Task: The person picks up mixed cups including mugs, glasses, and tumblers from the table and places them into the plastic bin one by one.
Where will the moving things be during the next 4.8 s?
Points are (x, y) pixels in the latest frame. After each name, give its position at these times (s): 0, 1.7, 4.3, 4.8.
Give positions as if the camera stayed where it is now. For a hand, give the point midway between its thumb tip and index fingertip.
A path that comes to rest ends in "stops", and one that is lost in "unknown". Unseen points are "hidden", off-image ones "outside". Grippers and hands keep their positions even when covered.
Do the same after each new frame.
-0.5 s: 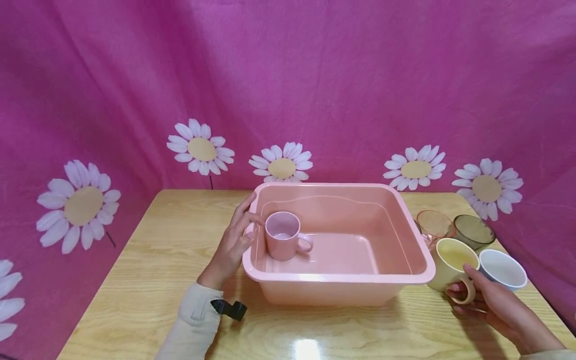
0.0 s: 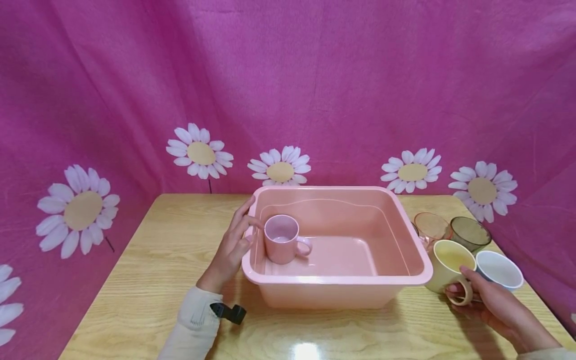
yellow mug: (449, 267) (454, 267) hidden (410, 190)

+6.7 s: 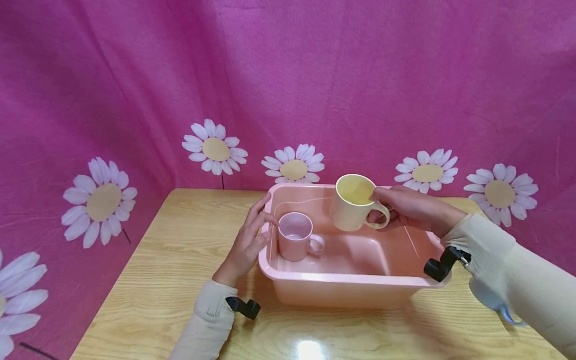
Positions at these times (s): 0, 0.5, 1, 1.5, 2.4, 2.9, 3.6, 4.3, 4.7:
yellow mug: (353, 202) (343, 207) (339, 215) (339, 218) (336, 227) (337, 228) (335, 232) (332, 235) (330, 235)
right hand: (369, 205) (358, 207) (354, 212) (354, 215) (350, 220) (351, 220) (351, 228) (348, 229) (345, 229)

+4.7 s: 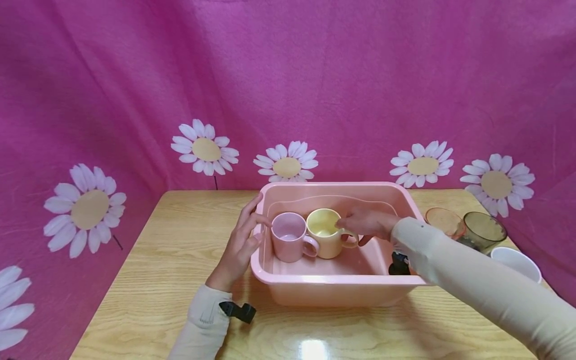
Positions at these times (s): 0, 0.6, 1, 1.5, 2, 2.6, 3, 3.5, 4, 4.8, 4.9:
right hand: (339, 227) (337, 227) (332, 224) (332, 227) (330, 232) (330, 233) (330, 233) (329, 231) (334, 222) (336, 212) (335, 212)

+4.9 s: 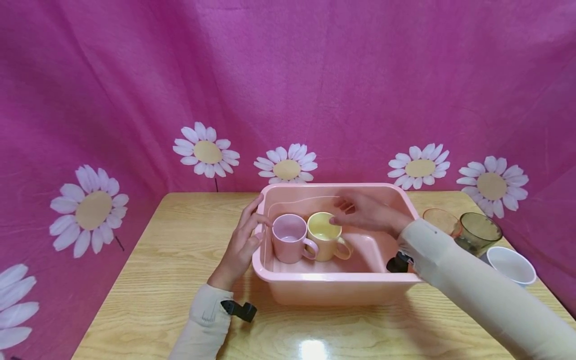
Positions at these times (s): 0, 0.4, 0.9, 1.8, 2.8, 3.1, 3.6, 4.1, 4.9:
right hand: (335, 212) (335, 207) (338, 203) (362, 188) (396, 197) (409, 201) (438, 206) (464, 215) (492, 228)

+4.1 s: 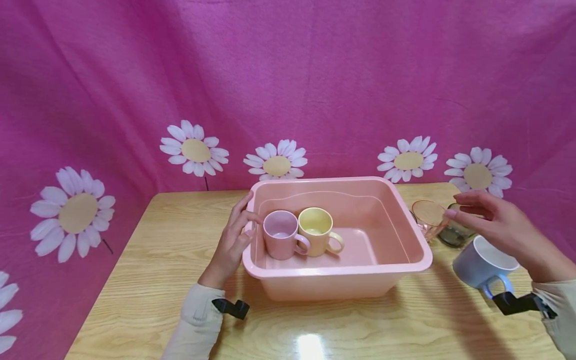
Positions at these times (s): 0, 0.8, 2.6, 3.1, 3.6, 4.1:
right hand: (450, 206) (477, 219) unknown

